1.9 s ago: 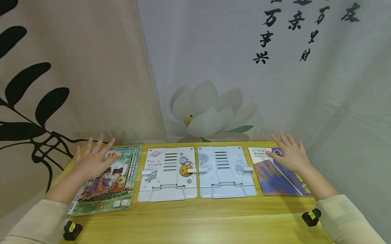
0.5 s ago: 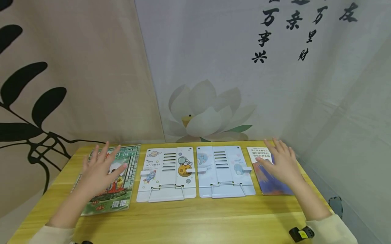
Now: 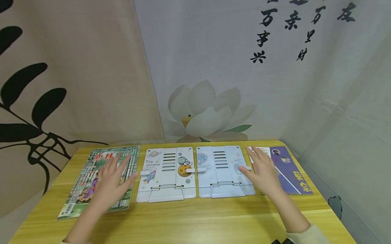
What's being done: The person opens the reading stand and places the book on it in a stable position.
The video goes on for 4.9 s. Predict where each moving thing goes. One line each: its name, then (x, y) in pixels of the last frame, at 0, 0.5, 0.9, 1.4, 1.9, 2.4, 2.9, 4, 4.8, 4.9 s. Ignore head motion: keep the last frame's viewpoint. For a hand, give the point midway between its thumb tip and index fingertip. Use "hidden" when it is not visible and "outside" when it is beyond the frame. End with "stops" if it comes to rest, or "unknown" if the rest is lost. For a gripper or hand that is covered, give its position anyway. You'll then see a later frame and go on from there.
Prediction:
left hand: (130, 163) (136, 171) (140, 175) (142, 180) (145, 186) (149, 191) (148, 191) (148, 191) (140, 167) (139, 163)
right hand: (238, 157) (222, 164) (210, 170) (194, 177) (183, 184) (179, 189) (179, 190) (177, 189) (191, 161) (192, 158)

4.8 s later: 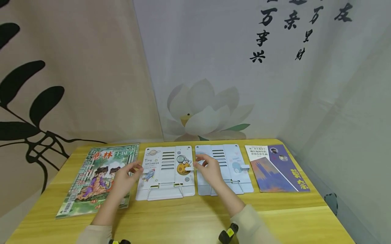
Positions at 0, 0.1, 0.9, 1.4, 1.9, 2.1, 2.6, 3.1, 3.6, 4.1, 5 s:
white folding reading stand with astronaut print: (167, 171) (167, 171) (167, 171) (167, 171) (166, 170) (167, 170) (166, 167) (165, 167) (165, 167) (163, 164) (158, 165)
left hand: (139, 165) (139, 162) (140, 155) (143, 158) (142, 156) (141, 155) (139, 151) (136, 150) (135, 150) (136, 145) (146, 137)
right hand: (190, 159) (191, 157) (187, 155) (187, 157) (187, 155) (187, 154) (188, 151) (188, 150) (189, 150) (188, 153) (174, 170)

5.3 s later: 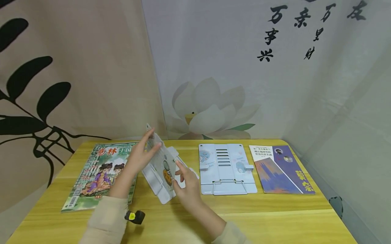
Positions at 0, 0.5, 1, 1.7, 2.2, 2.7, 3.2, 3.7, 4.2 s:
left hand: (154, 135) (153, 138) (149, 137) (153, 137) (155, 137) (161, 137) (172, 139) (177, 140) (173, 126)
right hand: (171, 171) (160, 176) (172, 173) (174, 179) (174, 178) (176, 176) (176, 175) (176, 174) (177, 170)

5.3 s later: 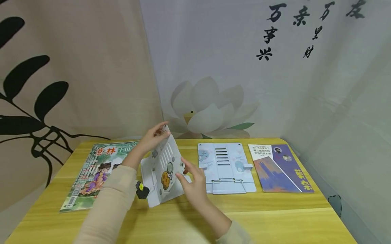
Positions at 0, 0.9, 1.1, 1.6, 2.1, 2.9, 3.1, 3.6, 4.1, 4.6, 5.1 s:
left hand: (165, 127) (147, 133) (144, 135) (138, 139) (137, 139) (138, 134) (137, 134) (120, 139) (97, 155) (78, 168) (73, 175)
right hand: (175, 167) (189, 154) (189, 151) (189, 144) (188, 138) (188, 134) (187, 134) (179, 143) (155, 165) (137, 187) (129, 190)

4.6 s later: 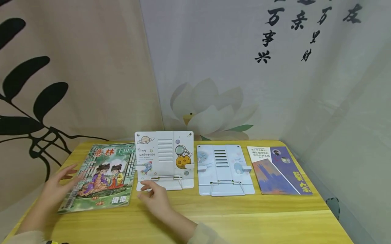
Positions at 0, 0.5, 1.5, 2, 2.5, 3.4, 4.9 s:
green illustrated magazine: (101, 176) (101, 176) (101, 176) (98, 174) (96, 174) (88, 171) (133, 166)
left hand: (76, 169) (71, 177) (73, 178) (67, 179) (61, 181) (54, 181) (102, 164)
right hand: (136, 188) (127, 192) (125, 193) (122, 191) (121, 192) (121, 189) (166, 160)

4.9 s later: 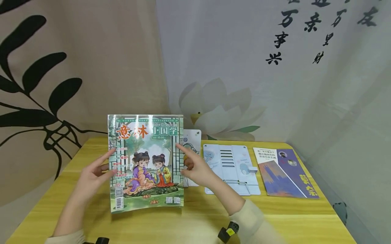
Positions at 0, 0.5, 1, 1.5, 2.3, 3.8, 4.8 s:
green illustrated magazine: (147, 162) (160, 152) (168, 130) (171, 121) (173, 124) (172, 143) (173, 146)
left hand: (113, 159) (130, 144) (139, 124) (143, 115) (145, 118) (147, 136) (150, 137)
right hand: (175, 157) (186, 144) (195, 126) (196, 119) (195, 121) (193, 138) (211, 143)

